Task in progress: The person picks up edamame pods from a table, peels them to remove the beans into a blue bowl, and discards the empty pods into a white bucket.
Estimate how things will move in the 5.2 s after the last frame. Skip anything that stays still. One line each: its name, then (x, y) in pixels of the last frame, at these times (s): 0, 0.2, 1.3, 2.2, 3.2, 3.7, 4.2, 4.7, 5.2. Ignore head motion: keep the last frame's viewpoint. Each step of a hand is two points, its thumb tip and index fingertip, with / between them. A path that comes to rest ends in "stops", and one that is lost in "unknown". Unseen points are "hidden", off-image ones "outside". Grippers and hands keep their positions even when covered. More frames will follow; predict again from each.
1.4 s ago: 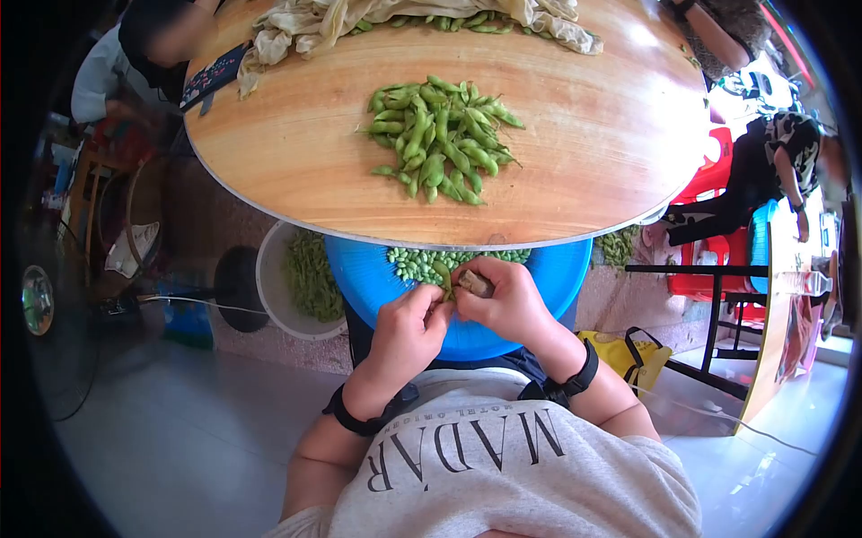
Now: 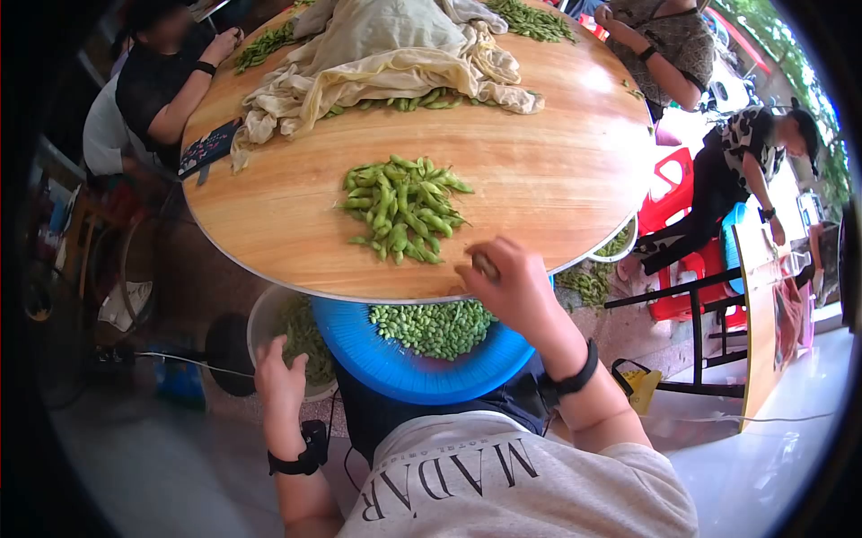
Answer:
green edamame pod: hidden (440, 222) (464, 279) (440, 321) (417, 332) (426, 349) (431, 334) (451, 327) (440, 331)
left hand: (288, 351)/(281, 333) (345, 316)/(347, 307) (451, 296)/(445, 290) (432, 336)/(431, 326) (411, 322)/(421, 335) (424, 347)/(428, 348) (432, 338)/(433, 332) (443, 339)/(442, 335) (439, 326)/(440, 329)
right hand: (466, 270)/(475, 258) (453, 229)/(463, 218) (493, 266)/(473, 297) (453, 307)/(449, 334) (425, 337)/(430, 344) (435, 349)/(436, 360) (457, 328)/(459, 323) (452, 332)/(454, 339) (453, 334)/(461, 325)

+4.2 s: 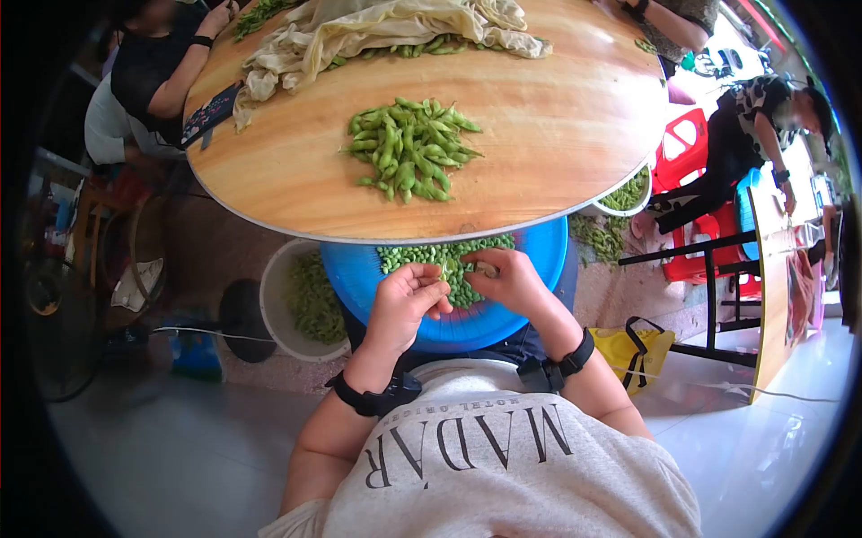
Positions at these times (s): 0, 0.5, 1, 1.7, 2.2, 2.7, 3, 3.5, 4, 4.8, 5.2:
green edamame pod: (442, 276) (463, 268) (452, 273) (454, 269) (454, 278) (464, 284) (469, 282) (458, 282) (437, 278) (422, 291) (431, 295)
left hand: (443, 280)/(444, 274) (454, 281)/(454, 276) (450, 269)/(451, 272) (453, 264)/(453, 270) (457, 284)/(453, 278) (473, 288)/(470, 280) (483, 286)/(476, 273) (473, 281)/(466, 271) (444, 266)/(450, 274) (437, 290)/(431, 279) (453, 288)/(448, 267)
right hand: (469, 270)/(471, 265) (463, 273)/(465, 280) (465, 275)/(472, 267) (488, 275)/(482, 255) (476, 282)/(477, 288) (502, 259)/(493, 285) (508, 249)/(489, 278) (487, 257)/(483, 283) (467, 285)/(468, 288) (463, 285)/(466, 266) (459, 288)/(461, 283)

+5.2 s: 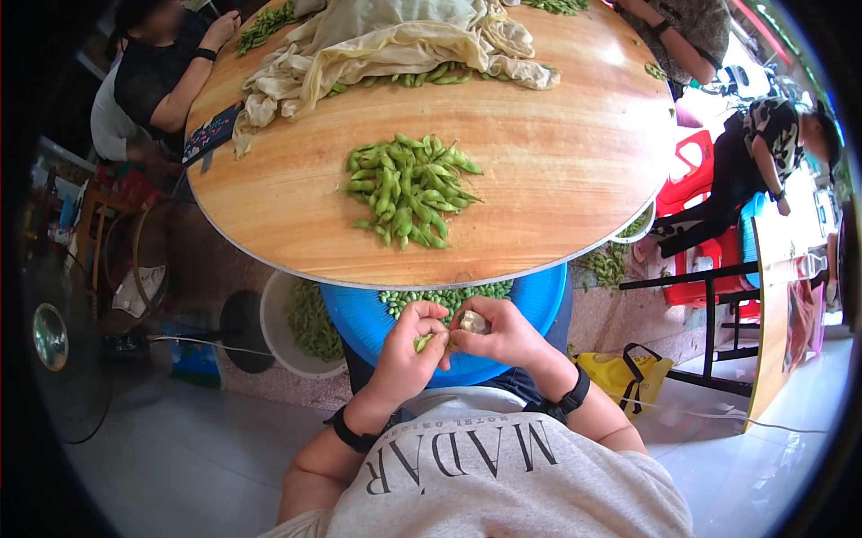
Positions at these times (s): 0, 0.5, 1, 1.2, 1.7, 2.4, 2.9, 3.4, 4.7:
green edamame pod: (424, 342) (363, 329) hidden hidden hidden hidden hidden hidden hidden
green edamame pod: hidden hidden (452, 198) (440, 242) (489, 291) (477, 292) (480, 290) (475, 299) (441, 333)
left hand: (447, 335)/(442, 315) (369, 324)/(368, 320) (293, 298)/(283, 275) (415, 273)/(430, 249) (481, 306)/(475, 296) (465, 299)/(466, 292) (470, 304)/(471, 295) (462, 291)/(466, 302) (437, 334)/(434, 319)
right hand: (453, 337)/(455, 330) (465, 305)/(471, 293) (464, 204)/(464, 188) (463, 259)/(461, 243) (521, 255)/(501, 295) (492, 274)/(485, 304) (489, 275)/(480, 297) (479, 311)/(491, 310) (446, 347)/(458, 334)

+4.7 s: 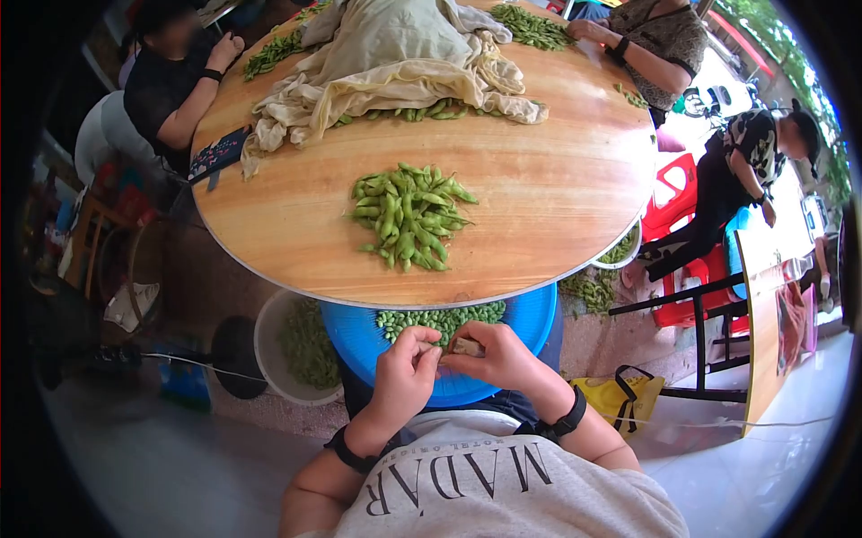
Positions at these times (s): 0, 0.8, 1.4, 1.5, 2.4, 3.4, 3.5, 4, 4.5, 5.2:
green edamame pod: (442, 348) (340, 326) hidden hidden hidden hidden hidden hidden hidden hidden
green edamame pod: hidden hidden (458, 217) (459, 243) (479, 313) (417, 336) (416, 339) (430, 355) (435, 346) (418, 357)
left hand: (437, 351)/(435, 336) (334, 331)/(331, 321) (408, 253)/(420, 240) (447, 254)/(458, 249) (474, 316)/(468, 317) (385, 313)/(415, 310) (384, 317)/(417, 310) (431, 359)/(433, 341) (438, 352)/(439, 340) (432, 350)/(439, 354)
right hand: (447, 361)/(458, 349) (456, 354)/(461, 345) (471, 211)/(466, 208) (473, 240)/(467, 233) (502, 303)/(503, 324) (469, 349)/(467, 339) (458, 356)/(454, 352) (449, 349)/(448, 349) (459, 324)/(449, 351) (445, 361)/(455, 352)

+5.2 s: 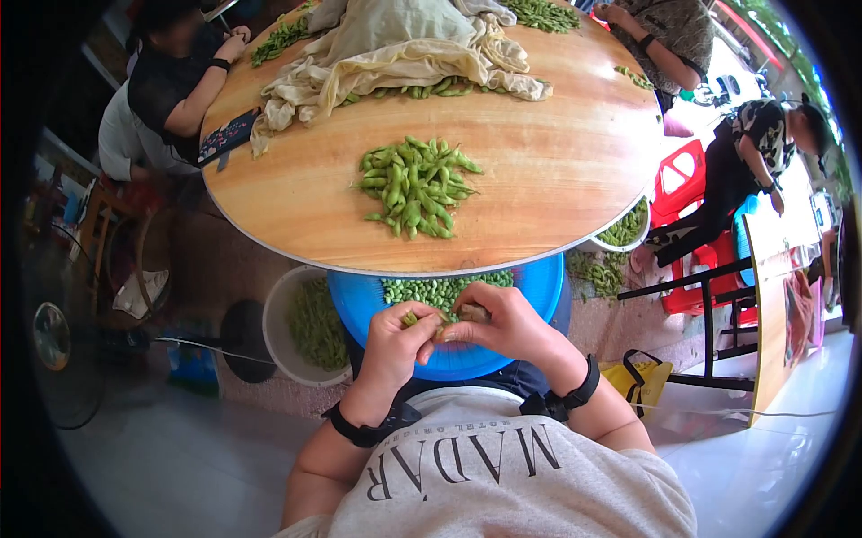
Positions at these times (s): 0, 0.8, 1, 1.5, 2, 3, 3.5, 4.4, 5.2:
green edamame pod: hidden (455, 161) (452, 173) (448, 246) (468, 278) (463, 286) (468, 292) (468, 299) (466, 308)
left hand: (437, 316)/(443, 320) (323, 303)/(311, 284) (306, 285)/(287, 259) (452, 259)/(448, 254) (462, 292)/(464, 278) (457, 294)/(456, 283) (456, 284)/(465, 281) (462, 292)/(472, 293) (463, 307)/(467, 312)
right hand: (449, 325)/(459, 318) (471, 162)/(473, 154) (474, 181)/(473, 169) (491, 223)/(485, 242) (484, 258)/(479, 291) (471, 273)/(472, 296) (475, 274)/(474, 292) (468, 284)/(475, 298) (470, 304)/(468, 300)

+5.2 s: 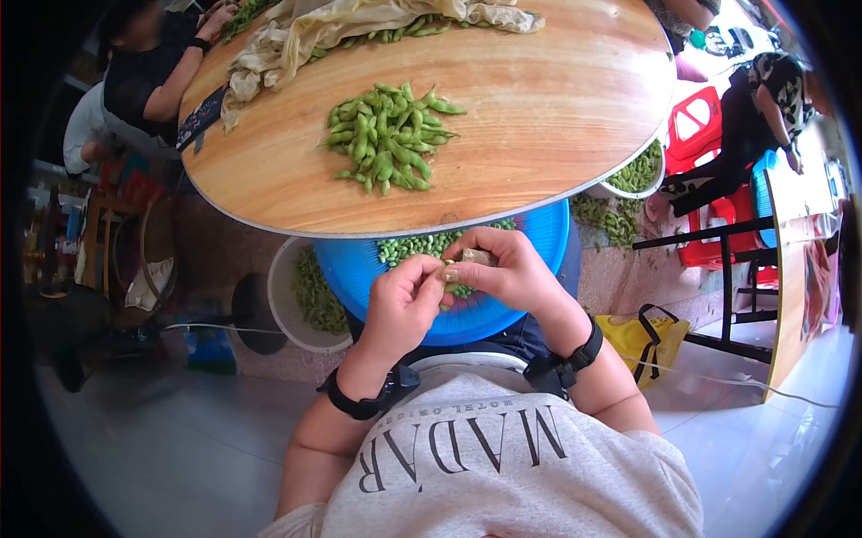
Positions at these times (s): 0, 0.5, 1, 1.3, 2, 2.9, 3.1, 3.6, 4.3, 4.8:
green edamame pod: (448, 270) (441, 266) (399, 275) (311, 287) (292, 284) (428, 280) (435, 299) (410, 274) (425, 297) (423, 297)
left hand: (443, 270)/(449, 275) (431, 267)/(435, 271) (389, 271)/(393, 279) (274, 288)/(290, 292) (293, 300)/(291, 294) (420, 276)/(425, 280) (429, 287)/(433, 293) (398, 266)/(407, 263) (433, 296)/(430, 283) (430, 299)/(421, 286)
right hand: (450, 266)/(450, 261) (450, 271)/(448, 276) (406, 274)/(407, 278) (310, 285)/(317, 291) (289, 284)/(296, 290) (427, 281)/(429, 271) (440, 288)/(439, 284) (457, 250)/(465, 239) (448, 273)/(444, 285) (439, 270)/(445, 298)

